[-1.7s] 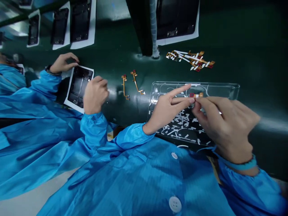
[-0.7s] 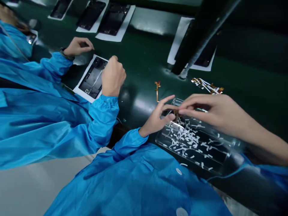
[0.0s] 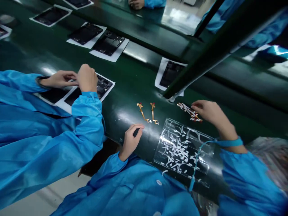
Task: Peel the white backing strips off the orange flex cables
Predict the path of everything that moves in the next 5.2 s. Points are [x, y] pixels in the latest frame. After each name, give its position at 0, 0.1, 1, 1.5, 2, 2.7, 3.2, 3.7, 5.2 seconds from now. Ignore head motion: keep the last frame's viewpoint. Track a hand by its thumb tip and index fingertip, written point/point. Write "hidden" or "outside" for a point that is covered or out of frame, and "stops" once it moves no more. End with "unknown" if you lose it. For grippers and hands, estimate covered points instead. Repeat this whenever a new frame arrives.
orange flex cable with white backing: hidden hidden hidden hidden [229, 112] [222, 113] [217, 114] [210, 116] [243, 108]
left hand: [141, 129]/[144, 129] [142, 129]/[145, 130] [187, 116]/[189, 113] [187, 114]/[187, 112] [186, 113]/[186, 112] [190, 116]/[191, 114] [204, 130]/[204, 115] [199, 114]/[198, 116] [211, 108]/[207, 111]
right hand: [187, 107]/[190, 107] [190, 108]/[193, 109] [184, 111]/[184, 107] [201, 111]/[201, 108] [224, 116]/[217, 113] unknown

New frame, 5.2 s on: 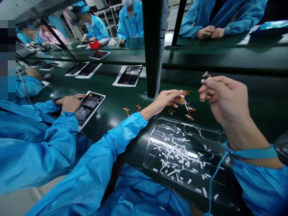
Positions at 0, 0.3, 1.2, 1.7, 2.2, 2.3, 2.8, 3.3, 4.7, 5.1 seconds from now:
orange flex cable with white backing: [206, 79] [198, 79] [198, 96] [198, 96] [189, 104] [197, 103] [211, 115] [205, 142] [187, 142] [185, 140]
orange flex cable: [183, 96] [190, 99] [189, 96] [189, 94] [184, 89] [180, 97] [175, 109] stops
left hand: [184, 92]/[185, 97] [189, 97]/[190, 97] [189, 94]/[189, 91] [187, 94]/[187, 92] [179, 91]/[179, 90] [178, 96]/[179, 96] [198, 133]/[192, 122] [196, 148]/[196, 142] [193, 150]/[199, 139] [184, 144]/[188, 132]
right hand: [203, 85]/[204, 85] [198, 88]/[200, 80] [197, 101]/[199, 89] [194, 101]/[200, 96] [191, 102]/[190, 104] [198, 103]/[195, 103] [208, 118]/[212, 115] [207, 147]/[221, 138] [199, 157]/[197, 134] [188, 148]/[188, 144]

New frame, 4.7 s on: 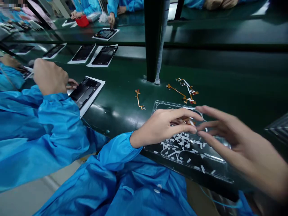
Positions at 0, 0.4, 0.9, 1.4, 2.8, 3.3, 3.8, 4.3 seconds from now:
orange flex cable with white backing: [193, 124] [190, 122] [190, 118] [186, 122] [186, 125] [186, 125] [184, 125] [194, 127]
left hand: [200, 131]/[207, 119] [190, 125]/[195, 113] [187, 121]/[188, 118] [184, 121]/[188, 121] [183, 126]/[183, 124] [182, 124]/[183, 119] [179, 125]/[180, 124] [175, 124]/[178, 118]
right hand: [204, 138]/[204, 115] [193, 130]/[192, 126] [191, 125]/[191, 124] [188, 129]/[187, 127] [188, 129]/[185, 129] [188, 129]/[186, 129] [186, 130]/[184, 128] [196, 131]/[194, 131]

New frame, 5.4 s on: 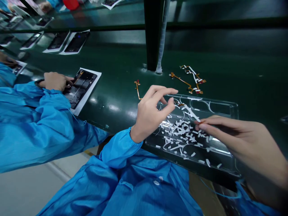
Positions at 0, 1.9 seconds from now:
orange flex cable with white backing: [190, 112] [197, 116]
left hand: [176, 102]/[180, 100] [204, 118]/[193, 121]

